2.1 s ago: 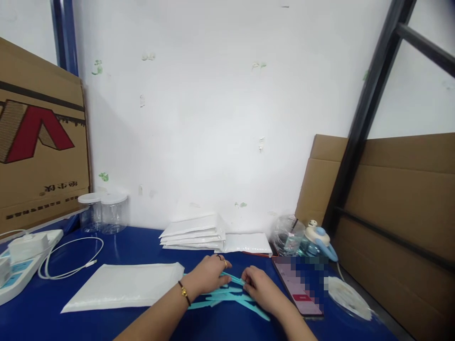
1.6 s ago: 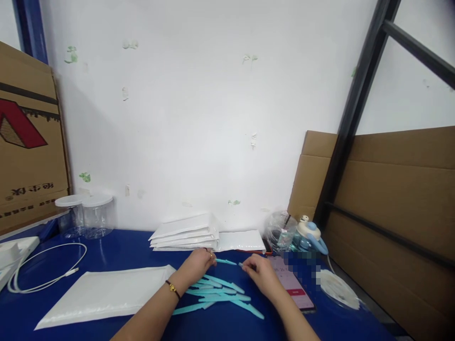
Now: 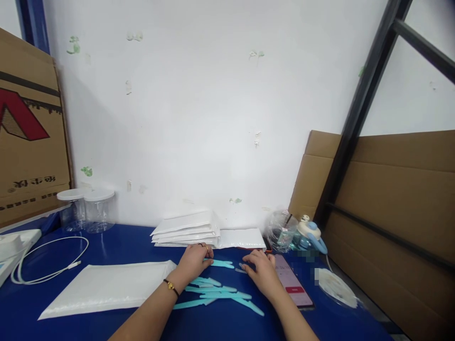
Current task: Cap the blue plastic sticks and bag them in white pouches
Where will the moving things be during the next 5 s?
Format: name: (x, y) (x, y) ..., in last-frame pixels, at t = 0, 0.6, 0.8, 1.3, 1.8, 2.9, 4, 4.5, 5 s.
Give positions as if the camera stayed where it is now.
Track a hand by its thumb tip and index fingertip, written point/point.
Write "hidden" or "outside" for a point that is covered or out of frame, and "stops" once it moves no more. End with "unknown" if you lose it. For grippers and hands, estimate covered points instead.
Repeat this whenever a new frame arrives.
left hand: (210, 262)/(211, 260) (215, 267)/(216, 269) (212, 264)/(212, 260) (206, 277)/(207, 274) (212, 277)/(212, 264) (212, 270)/(209, 263) (219, 281)/(219, 272) (224, 271)/(221, 274) (200, 299)/(203, 291)
right hand: (245, 263)/(243, 265) (234, 268)/(237, 278) (244, 263)/(245, 269) (233, 268)/(233, 274) (243, 262)/(245, 267) (245, 267)/(246, 273) (254, 316)/(256, 306) (249, 283)/(249, 283) (234, 277)/(235, 283)

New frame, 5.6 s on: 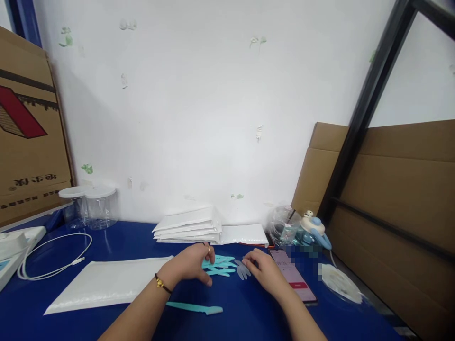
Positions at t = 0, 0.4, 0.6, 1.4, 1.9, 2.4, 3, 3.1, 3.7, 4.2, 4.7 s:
blue plastic stick: (194, 308) (202, 298) (203, 299) (215, 267) (211, 274) (213, 270) (213, 264) (213, 265) (215, 280) (217, 304) (217, 304)
small translucent cap: hidden hidden hidden hidden hidden (240, 256) (234, 262) (233, 262) (236, 281) (237, 310) (237, 310)
left hand: (208, 288)/(212, 268) (211, 299)/(216, 294) (206, 309)/(213, 295) (221, 266)/(218, 266) (209, 241)/(223, 271) (219, 260)/(225, 271) (218, 266)/(210, 278) (218, 267)/(211, 278) (222, 284)/(220, 293) (215, 290)/(219, 281) (210, 274)/(210, 281)
right hand: (245, 261)/(245, 266) (229, 304)/(229, 298) (231, 310)/(230, 293) (251, 267)/(250, 268) (243, 271)/(240, 272) (242, 257)/(245, 261) (238, 262)/(237, 261) (238, 262)/(237, 261) (237, 270)/(236, 270) (247, 271)/(246, 272) (246, 278)/(242, 280)

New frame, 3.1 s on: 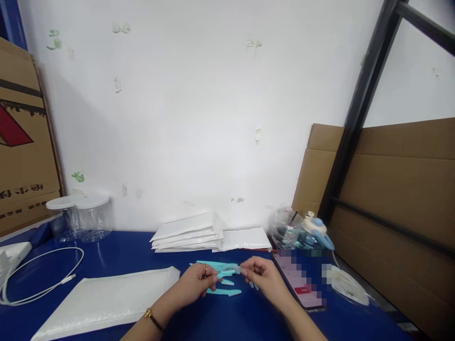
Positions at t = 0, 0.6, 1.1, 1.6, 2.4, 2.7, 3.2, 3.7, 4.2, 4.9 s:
blue plastic stick: (218, 276) (220, 291) (223, 318) stops
blue plastic stick: (219, 292) (219, 292) (219, 292) (219, 286) (222, 289) (223, 299) stops
blue plastic stick: hidden hidden hidden hidden hidden hidden (220, 283) (222, 287) (226, 296) (220, 294)
small translucent cap: (237, 270) (241, 290) (245, 323) stops
left hand: (222, 277)/(215, 290) (227, 296)/(225, 305) (220, 302)/(224, 292) (213, 284)/(214, 292) (215, 286)/(217, 294) (218, 294)/(220, 301) (217, 279)/(216, 282) (223, 282)/(219, 289) (225, 291)/(224, 295) (211, 269)/(209, 277)
right hand: (243, 270)/(241, 269) (242, 279)/(241, 279) (252, 278)/(251, 280) (252, 286)/(248, 289) (243, 292)/(239, 295) (244, 299)/(241, 301) (266, 282)/(263, 281) (250, 289)/(246, 295) (247, 290)/(241, 297) (259, 279)/(257, 279)

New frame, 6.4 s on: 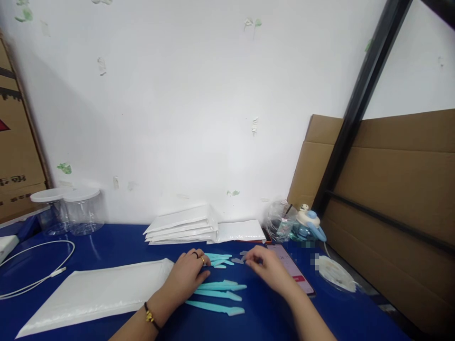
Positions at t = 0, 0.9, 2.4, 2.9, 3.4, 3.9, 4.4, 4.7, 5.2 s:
blue plastic stick: hidden hidden (210, 261) (209, 264) (211, 269) (212, 275) stops
left hand: (207, 271)/(210, 269) (206, 261)/(205, 268) (204, 267)/(209, 262) (204, 266)/(207, 264) (205, 264)/(205, 272) (210, 274)/(210, 277) (201, 263)/(210, 255) (200, 263)/(203, 265) (199, 263)/(204, 263)
right hand: (250, 264)/(247, 265) (250, 267)/(246, 268) (249, 273)/(244, 275) (245, 272)/(241, 276) (243, 270)/(238, 274) (233, 275)/(219, 270) (237, 272)/(214, 258) (261, 254)/(252, 249) (261, 253)/(239, 233)

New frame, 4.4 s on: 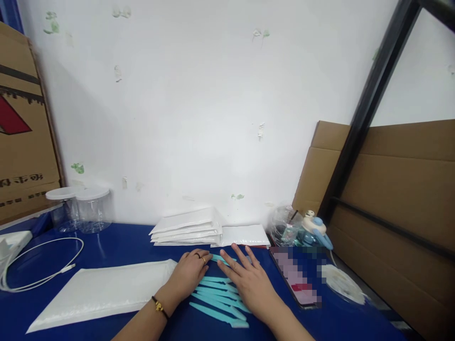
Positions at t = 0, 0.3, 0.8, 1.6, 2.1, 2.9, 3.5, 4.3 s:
left hand: (206, 266)/(214, 258) (204, 265)/(208, 268) (203, 266)/(208, 266) (206, 259)/(205, 267) (209, 270)/(212, 275) (211, 277)/(211, 281) (212, 275)/(213, 280) (210, 270)/(212, 267)
right hand: (242, 276)/(219, 261) (265, 259)/(257, 254) (267, 258)/(245, 236) (265, 267)/(258, 267) (255, 272)/(251, 278) (250, 276)/(245, 280) (244, 275)/(240, 276) (255, 256)/(251, 256)

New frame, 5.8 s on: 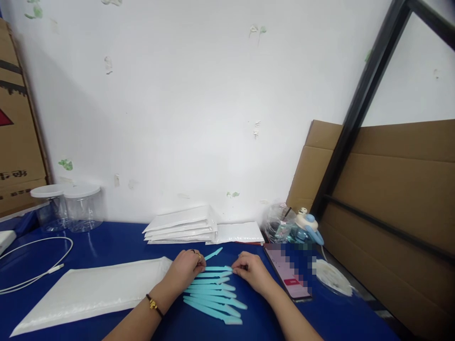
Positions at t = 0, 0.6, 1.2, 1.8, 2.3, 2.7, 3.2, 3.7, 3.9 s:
blue plastic stick: (210, 255) (210, 258) (209, 263) (212, 266) hidden hidden hidden hidden hidden
small translucent cap: hidden (240, 256) (233, 259) (227, 266) hidden hidden hidden hidden hidden
bunch of blue plastic sticks: hidden hidden hidden hidden (212, 296) (218, 297) (229, 271) (231, 313) (254, 315)
left hand: (203, 267)/(205, 270) (200, 261)/(203, 264) (201, 260)/(202, 267) (206, 262)/(207, 269) (208, 319)/(215, 269) (213, 308)/(215, 294) (234, 281)/(233, 281) (250, 324)/(234, 320) outside
right hand: (235, 270)/(231, 272) (246, 257)/(240, 256) (240, 261)/(236, 263) (234, 264)/(229, 268) (216, 328)/(215, 268) (229, 304)/(218, 292) (222, 279)/(219, 247) (239, 311)/(222, 259) (248, 329)/outside

